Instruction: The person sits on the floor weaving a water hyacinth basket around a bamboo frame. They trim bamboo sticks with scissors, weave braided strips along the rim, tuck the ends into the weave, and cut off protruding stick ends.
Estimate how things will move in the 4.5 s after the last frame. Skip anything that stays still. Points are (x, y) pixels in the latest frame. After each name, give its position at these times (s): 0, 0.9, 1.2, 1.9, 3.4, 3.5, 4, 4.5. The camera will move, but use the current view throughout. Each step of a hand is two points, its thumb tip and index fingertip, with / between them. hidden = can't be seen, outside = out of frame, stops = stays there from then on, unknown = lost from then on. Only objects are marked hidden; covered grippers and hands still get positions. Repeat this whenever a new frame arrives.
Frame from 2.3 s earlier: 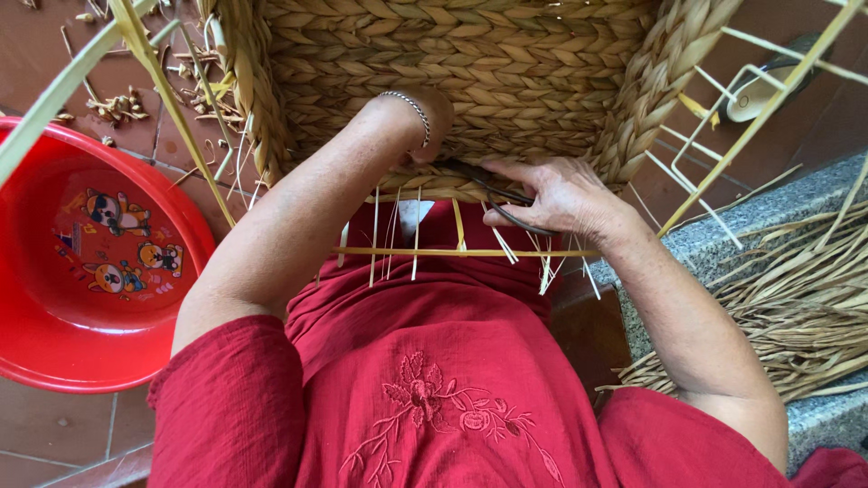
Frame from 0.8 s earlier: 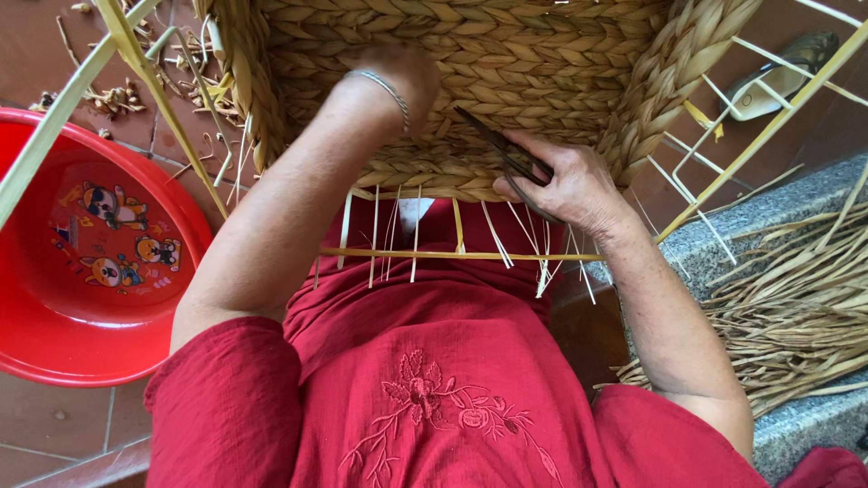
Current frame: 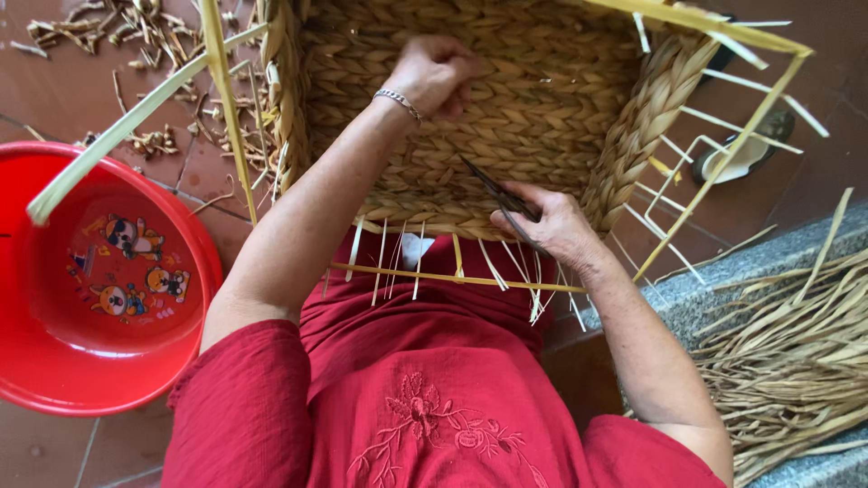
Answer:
woven water hyacinth basket with frame: (468, 108) (471, 92) (472, 78) (470, 75) (482, 57) stops
dark metal scissors: (505, 201) (536, 169) (562, 110) (537, 2) outside outside outside outside
left hand: (476, 69)/(474, 71) outside outside outside outside outside outside outside
right hand: (495, 219)/(504, 187) (528, 180)/(540, 151) (545, 128)/(558, 83) (512, 5)/outside outside outside outside (426, 3)/outside

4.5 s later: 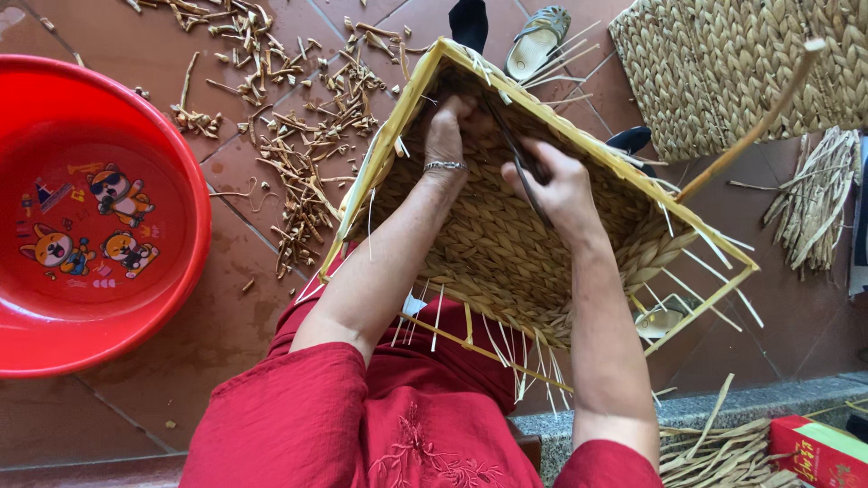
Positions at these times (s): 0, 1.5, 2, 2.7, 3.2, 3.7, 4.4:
woven water hyacinth basket with frame: (513, 206) (510, 210) (512, 214) (521, 237) (507, 204) (501, 196) (509, 204)
dark metal scissors: (518, 156) (526, 156) (510, 236) (470, 245) (453, 218) (451, 187) (454, 183)
left hand: (461, 96)/(472, 100) (467, 105)/(477, 111) (526, 136)/(507, 143) (376, 231)/(366, 198) (382, 198)/(405, 140) (388, 191)/(397, 115) (384, 201)/(399, 130)
right hand: (506, 172)/(517, 141) (528, 168)/(520, 147) (505, 239)/(505, 225) (462, 255)/(472, 234) (443, 249)/(470, 207) (445, 215)/(463, 170) (445, 209)/(459, 163)

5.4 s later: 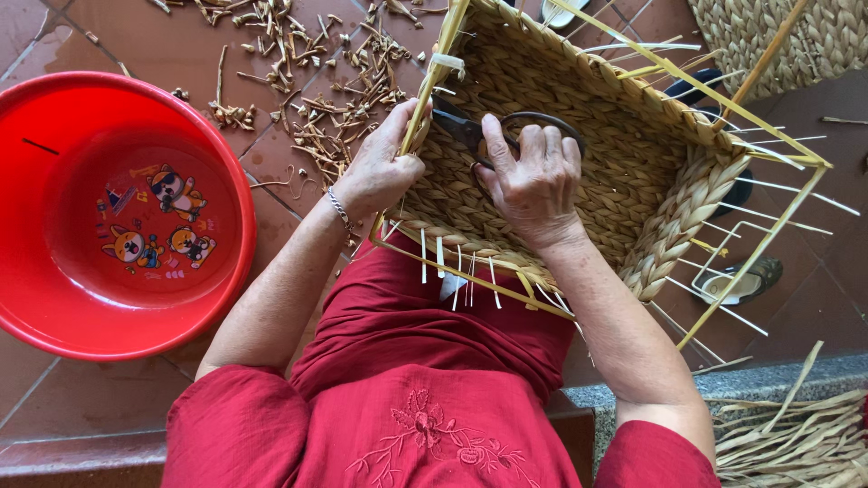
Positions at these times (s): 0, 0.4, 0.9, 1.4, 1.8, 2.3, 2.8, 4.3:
woven water hyacinth basket with frame: (556, 146) (560, 143) (557, 144) (562, 145) (564, 149) (567, 148) (567, 147) (554, 172)
dark metal scissors: (486, 141) (475, 136) (464, 141) (463, 133) (466, 140) (472, 143) (464, 144) (439, 172)
left hand: (414, 160)/(426, 102) (414, 164)/(425, 104) (411, 165)/(425, 95) (401, 172)/(418, 116) (401, 169)/(417, 115) (400, 173)/(416, 121) (397, 173)/(415, 125) (388, 197)/(394, 120)
right hand: (482, 171)/(486, 118) (469, 162)/(480, 104) (457, 171)/(473, 117) (452, 163)/(464, 102) (460, 168)/(474, 110) (468, 168)/(480, 109) (456, 171)/(471, 118) (437, 148)/(426, 192)

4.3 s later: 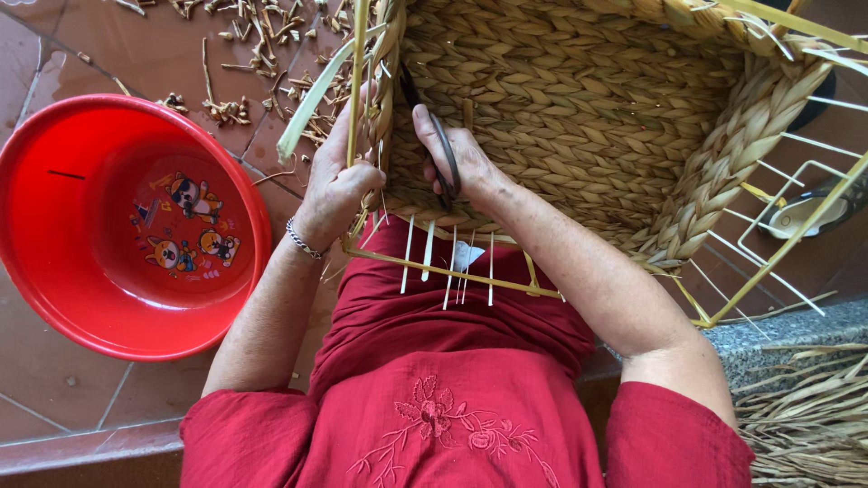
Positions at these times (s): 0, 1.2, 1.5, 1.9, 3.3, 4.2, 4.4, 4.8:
woven water hyacinth basket with frame: (563, 115) (573, 109) (573, 112) (572, 109) (555, 114) (534, 156) (535, 144) (543, 150)
dark metal scissors: (431, 136) (425, 130) (423, 131) (432, 134) (566, 156) outside outside (839, 419)
left hand: (372, 177)/(364, 86) (380, 179)/(376, 87) (377, 176)/(374, 84) (379, 176)/(377, 85) (378, 155)/(378, 67) (363, 154)/(368, 69) (363, 158)/(365, 70) (355, 194)/(351, 105)
right hand: (422, 109)/(422, 159) (412, 122)/(420, 125) (413, 120)/(419, 131) (424, 123)/(423, 155) (559, 158)/(543, 163) outside outside (803, 411)/(829, 364)

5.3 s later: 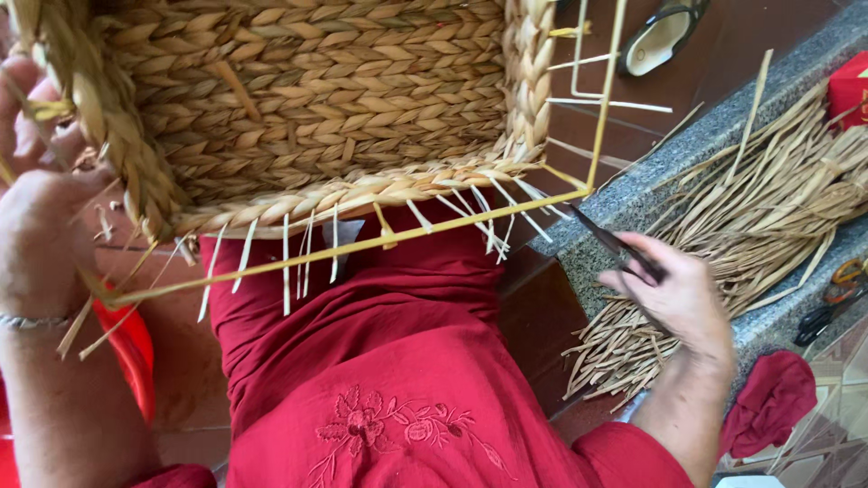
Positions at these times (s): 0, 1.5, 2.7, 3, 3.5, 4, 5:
woven water hyacinth basket with frame: (319, 88) (321, 78) (323, 72) (335, 67) stops
dark metal scissors: (624, 253) (581, 235) (610, 209) (605, 220) (603, 220) (616, 205) (551, 59)
right hand: (611, 276)/(618, 234) (558, 251)/(589, 221) (563, 207)/(597, 190) (554, 218)/(590, 202) (554, 219)/(591, 199) (569, 206)/(602, 189) (556, 78)/(555, 50)

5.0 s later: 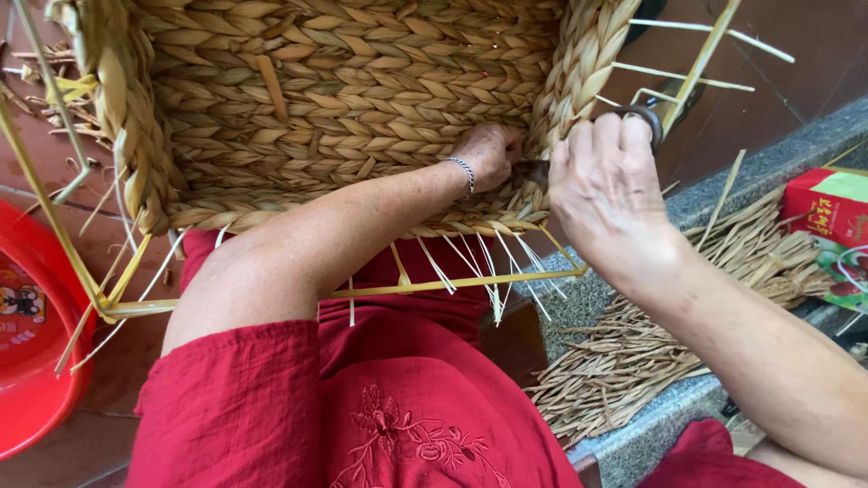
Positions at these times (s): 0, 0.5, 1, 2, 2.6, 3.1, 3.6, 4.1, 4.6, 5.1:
woven water hyacinth basket with frame: (355, 88) (356, 87) (355, 81) (353, 86) (357, 85) (354, 87) (355, 87) (359, 85) (383, 67) (429, 87)
dark metal scissors: (576, 156) (576, 142) (570, 180) (641, 184) (605, 156) (647, 154) (605, 159) (577, 133) (510, 196) (496, 205)
left hand: (510, 157)/(512, 158) (514, 157)/(519, 158) (516, 151)/(517, 151) (552, 113)/(551, 113) (555, 118)/(550, 115) (528, 118)/(550, 94) (533, 120)/(535, 120) (533, 118)/(532, 119) (554, 53)/(559, 30) (355, 80)/(338, 86)
right hand: (578, 175)/(581, 149) (569, 169)/(583, 142) (578, 188)/(580, 179) (620, 221)/(648, 154) (602, 155)/(614, 143) (629, 194)/(662, 135) (621, 158)/(625, 134) (581, 136)/(590, 127) (509, 211)/(526, 172) (487, 221)/(504, 181)

